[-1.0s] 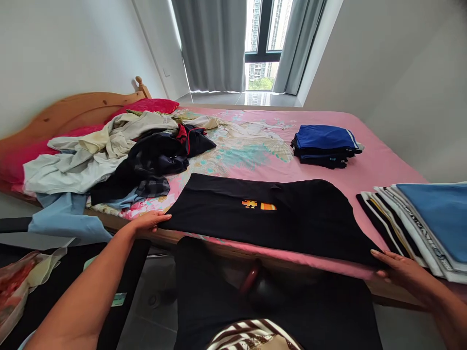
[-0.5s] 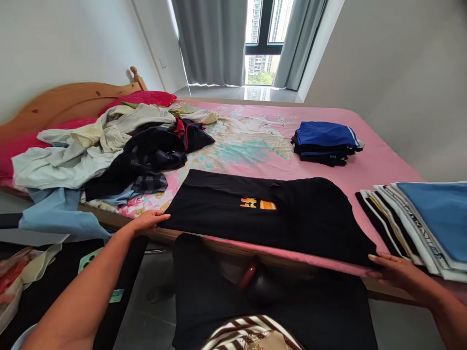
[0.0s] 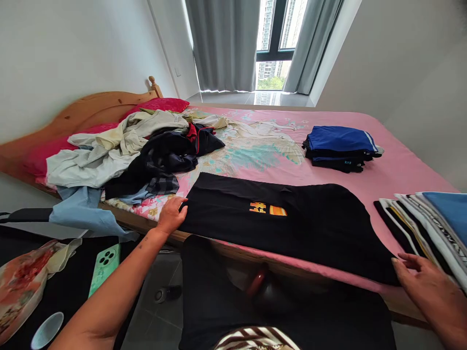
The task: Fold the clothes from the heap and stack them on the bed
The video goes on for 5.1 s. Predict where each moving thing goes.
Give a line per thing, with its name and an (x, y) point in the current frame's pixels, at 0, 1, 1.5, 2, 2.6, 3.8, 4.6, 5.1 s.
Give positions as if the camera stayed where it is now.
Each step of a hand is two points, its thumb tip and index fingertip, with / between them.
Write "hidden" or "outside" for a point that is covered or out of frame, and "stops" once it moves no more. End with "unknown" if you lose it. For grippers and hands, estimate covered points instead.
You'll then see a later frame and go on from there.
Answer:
black T-shirt with orange print: (278, 218) (273, 212) stops
left hand: (187, 210)/(190, 203) (291, 224)/(299, 222) (293, 195)/(291, 192) (298, 202)/(288, 205) (288, 206)/(282, 207) (285, 207)/(281, 204) (286, 218)/(296, 210) (286, 220)/(299, 215)

